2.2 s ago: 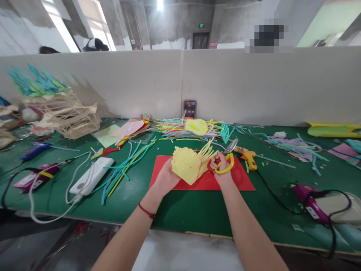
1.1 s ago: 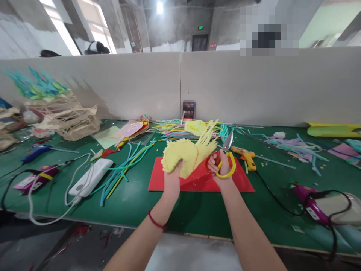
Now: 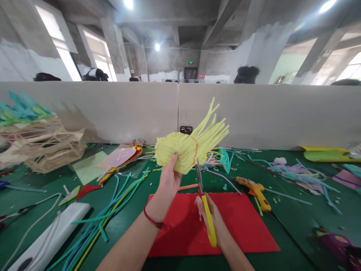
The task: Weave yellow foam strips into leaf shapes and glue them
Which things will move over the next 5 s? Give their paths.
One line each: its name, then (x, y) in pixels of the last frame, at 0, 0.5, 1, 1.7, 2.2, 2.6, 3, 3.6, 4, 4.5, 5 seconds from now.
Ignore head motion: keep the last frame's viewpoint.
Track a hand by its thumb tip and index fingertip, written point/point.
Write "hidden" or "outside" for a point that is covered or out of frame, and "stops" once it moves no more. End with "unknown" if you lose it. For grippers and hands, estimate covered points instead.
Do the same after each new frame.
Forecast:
yellow woven leaf: (177, 151) (182, 155) (182, 156) (185, 158) (185, 159) (186, 160) (187, 162) (188, 165) stops
left hand: (176, 155)/(172, 148) (184, 158)/(177, 149) (184, 159)/(178, 150) (186, 160)/(181, 152) (187, 162)/(181, 154) (187, 162)/(182, 154) (189, 164)/(183, 155) (192, 169)/(185, 160) stops
right hand: (195, 196)/(196, 203) (200, 196)/(198, 205) (199, 196)/(198, 205) (200, 195)/(199, 205) (200, 197)/(201, 209) (200, 197)/(202, 211) (203, 197)/(200, 211) (206, 197)/(200, 213) (206, 197)/(199, 216) (204, 196)/(199, 215) (206, 195)/(199, 211)

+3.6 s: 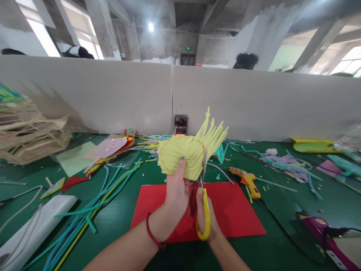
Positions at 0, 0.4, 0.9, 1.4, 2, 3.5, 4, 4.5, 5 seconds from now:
scissors with yellow and red handles: (202, 193) (202, 193) (202, 193) (202, 190) (205, 189) (208, 186) stops
left hand: (185, 159)/(178, 151) (187, 160)/(179, 152) (185, 160)/(179, 153) (186, 160)/(179, 153) (189, 163)/(182, 155) (189, 157)/(180, 149) (193, 158)/(186, 151) (191, 158)/(186, 151) (186, 156)/(182, 148)
right hand: (199, 187)/(192, 203) (199, 188)/(191, 206) (196, 186)/(191, 204) (199, 185)/(191, 201) (200, 184)/(193, 198) (206, 180)/(194, 190) (210, 178)/(197, 188) (208, 179)/(200, 192) (205, 180)/(201, 194)

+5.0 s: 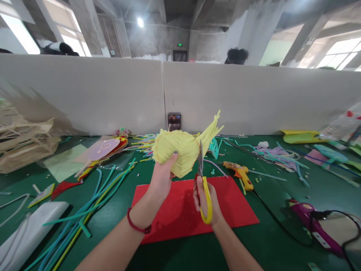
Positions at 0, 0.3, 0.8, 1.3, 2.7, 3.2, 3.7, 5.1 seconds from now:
yellow woven leaf: (176, 152) (175, 150) (176, 150) (174, 150) (170, 150) (168, 149) (167, 152) (166, 152)
scissors with yellow and red handles: (202, 181) (202, 180) (202, 181) (199, 181) (192, 184) (190, 184) (186, 187) (186, 187)
bunch of yellow strip ends: hidden hidden hidden hidden (215, 153) (207, 146) (213, 154) (187, 175)
left hand: (179, 154)/(175, 146) (178, 152)/(175, 145) (178, 152)/(177, 146) (178, 151)/(176, 143) (173, 153)/(172, 143) (170, 151)/(170, 143) (167, 154)/(168, 145) (166, 154)/(167, 146)
right hand: (198, 176)/(196, 191) (199, 177)/(189, 187) (200, 176)/(190, 187) (197, 178)/(193, 190) (195, 181)/(189, 193) (193, 181)/(190, 192) stops

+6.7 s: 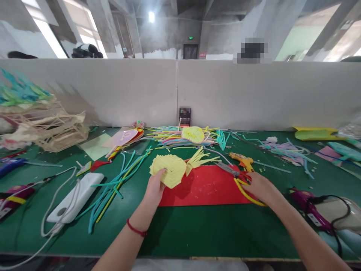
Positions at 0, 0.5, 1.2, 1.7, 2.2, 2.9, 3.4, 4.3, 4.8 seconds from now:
yellow woven leaf: (169, 169) (170, 172) (180, 179) (183, 180) (184, 183) (183, 171) stops
bunch of yellow strip ends: (197, 159) (197, 159) (208, 145) (200, 150) (197, 159) (163, 173) (158, 173) (179, 180) (187, 195)
red rectangular sheet: (197, 185) (197, 185) (197, 185) (197, 185) (197, 185) (198, 186) (196, 179) (200, 177) (200, 177)
left hand: (167, 170)/(165, 164) (168, 172)/(165, 165) (180, 180)/(177, 169) (175, 178)/(172, 170) (168, 167)/(175, 167) (149, 166)/(152, 158) (144, 167)/(148, 158) (163, 169)/(170, 162) (172, 179)/(178, 175)
right hand: (240, 182)/(241, 178) (211, 168)/(205, 164) (211, 144)/(212, 145) (209, 149)/(211, 150) (205, 157)/(206, 158) (206, 186)/(204, 175) (205, 181)/(202, 170) (190, 197)/(184, 187) (206, 201)/(213, 215)

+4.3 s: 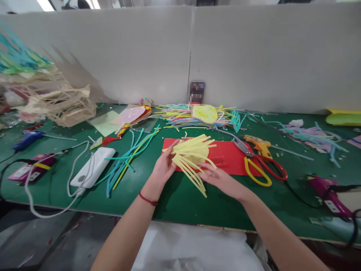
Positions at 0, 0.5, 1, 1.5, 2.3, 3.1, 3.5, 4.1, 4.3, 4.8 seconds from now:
bunch of yellow strip ends: (189, 157) (197, 173) (198, 171) (197, 174) (199, 173) (201, 179) (199, 179) (201, 183) (201, 183) (203, 180)
left hand: (172, 147)/(178, 140) (181, 157)/(188, 153) (192, 161)/(191, 154) (189, 161)/(185, 157) (185, 162)/(184, 159) (187, 168)/(186, 169) (184, 164)/(184, 166) (185, 167)/(186, 171) (184, 165)/(185, 169) (174, 153)/(176, 155)
right hand: (200, 174)/(193, 165) (216, 179)/(221, 192) (204, 162)/(205, 165) (201, 167)/(201, 170) (205, 162)/(206, 164) (203, 170)/(205, 173) (203, 174)/(206, 177) (205, 176)/(210, 179) (205, 178)/(211, 180) (209, 174)/(214, 177)

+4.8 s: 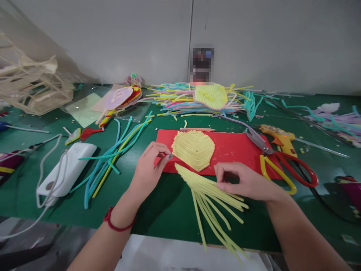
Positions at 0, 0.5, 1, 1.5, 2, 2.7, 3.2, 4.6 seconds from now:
bunch of yellow strip ends: (208, 193) (211, 206) (197, 190) (201, 195) (195, 201) (196, 196) (192, 185) (182, 184)
left hand: (168, 154)/(171, 157) (218, 227)/(210, 180) (181, 190)/(188, 174) (167, 176)/(189, 178) (202, 192)/(201, 189) (192, 191)/(194, 190) (187, 186)/(187, 185) (179, 170)/(186, 174)
right hand: (216, 185)/(223, 188) (213, 193)/(215, 198) (231, 180)/(228, 169) (218, 185)/(221, 197) (208, 192)/(213, 197) (201, 184)/(199, 183) (200, 172)/(192, 174) (178, 201)/(185, 195)

